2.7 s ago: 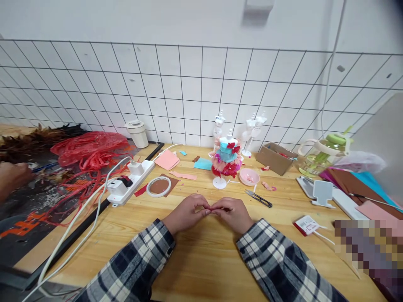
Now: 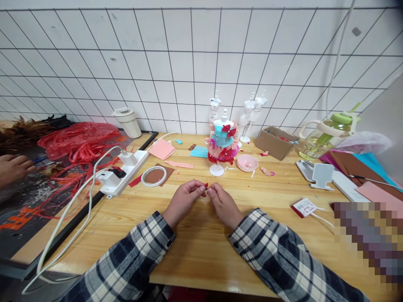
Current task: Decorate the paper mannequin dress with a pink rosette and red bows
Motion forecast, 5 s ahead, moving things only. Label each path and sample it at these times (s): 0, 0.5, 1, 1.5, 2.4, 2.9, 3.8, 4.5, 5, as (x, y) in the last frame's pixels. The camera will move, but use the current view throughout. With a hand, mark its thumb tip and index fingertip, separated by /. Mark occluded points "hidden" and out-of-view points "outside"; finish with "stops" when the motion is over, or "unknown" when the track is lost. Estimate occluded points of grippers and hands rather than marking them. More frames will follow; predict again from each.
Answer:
black thread snips: (208, 190) (209, 189) (212, 189) (215, 188) (224, 184) (221, 188) (210, 194) hidden hidden

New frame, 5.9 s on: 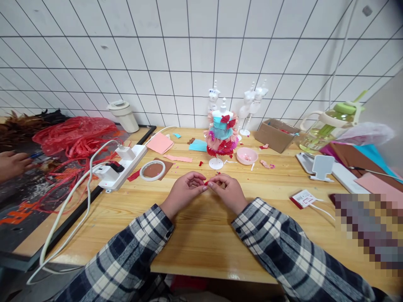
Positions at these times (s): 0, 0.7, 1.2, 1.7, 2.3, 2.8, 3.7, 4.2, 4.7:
black thread snips: (223, 180) (234, 183) stops
left hand: (210, 188)/(205, 181) (208, 183)/(203, 183) (206, 181)/(202, 180) (206, 180)/(201, 182) (209, 186)/(205, 186) (210, 186)/(208, 188) (208, 185)/(204, 186) (209, 188)/(203, 180) (207, 190)/(205, 178)

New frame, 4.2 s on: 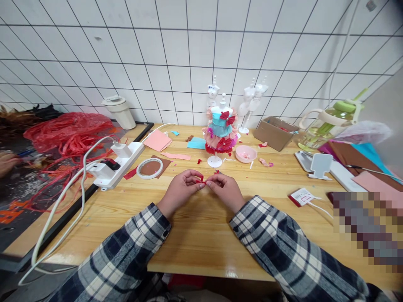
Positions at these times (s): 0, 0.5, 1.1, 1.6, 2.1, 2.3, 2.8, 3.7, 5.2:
small red ribbon bow: (203, 180) (203, 181) (204, 184) (204, 182) (203, 182) (204, 184) stops

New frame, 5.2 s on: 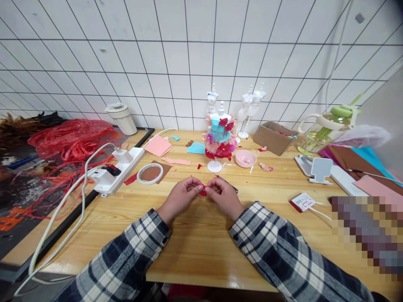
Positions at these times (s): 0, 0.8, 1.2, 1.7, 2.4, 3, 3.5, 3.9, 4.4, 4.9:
left hand: (206, 187)/(203, 187) (209, 197)/(205, 189) (206, 193)/(201, 181) stops

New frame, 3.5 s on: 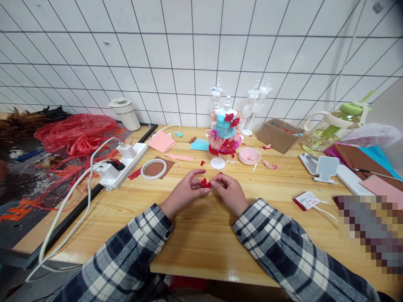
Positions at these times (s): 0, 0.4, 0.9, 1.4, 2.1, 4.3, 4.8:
smartphone in dark red case: (372, 226) (372, 226) (372, 226) (372, 226) (372, 226) (349, 151) (332, 152)
right hand: (210, 183)/(211, 184) (208, 187)/(209, 188) (208, 188)/(208, 189) (209, 185)/(210, 187) (208, 187)/(208, 186) (324, 146)/(372, 138) unknown

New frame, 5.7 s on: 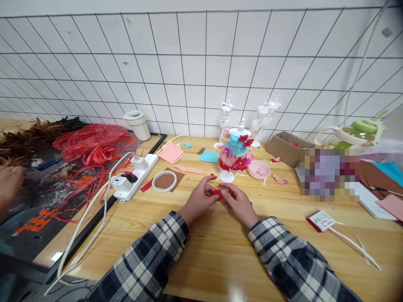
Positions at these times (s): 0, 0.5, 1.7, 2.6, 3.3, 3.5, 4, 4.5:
small red ribbon bow: (217, 194) (219, 198) (221, 196) (223, 191) (263, 182) (253, 182) (250, 169) (231, 187)
mini mannequin with ruffled paper dress: (236, 152) (236, 152) (236, 152) (236, 152) (232, 157) (233, 159) stops
left hand: (222, 197)/(217, 179) (223, 201)/(217, 183) (214, 198)/(216, 191) (212, 196)/(214, 186) (230, 179)/(230, 171) (228, 179)/(229, 180) (229, 182)/(229, 184) (228, 184)/(229, 186)
right hand: (221, 190)/(218, 187) (223, 197)/(223, 201) (227, 200)/(224, 199) (228, 193)/(227, 195) (266, 186)/(266, 176) (256, 185)/(257, 182) (256, 173)/(256, 173) (236, 186)/(237, 187)

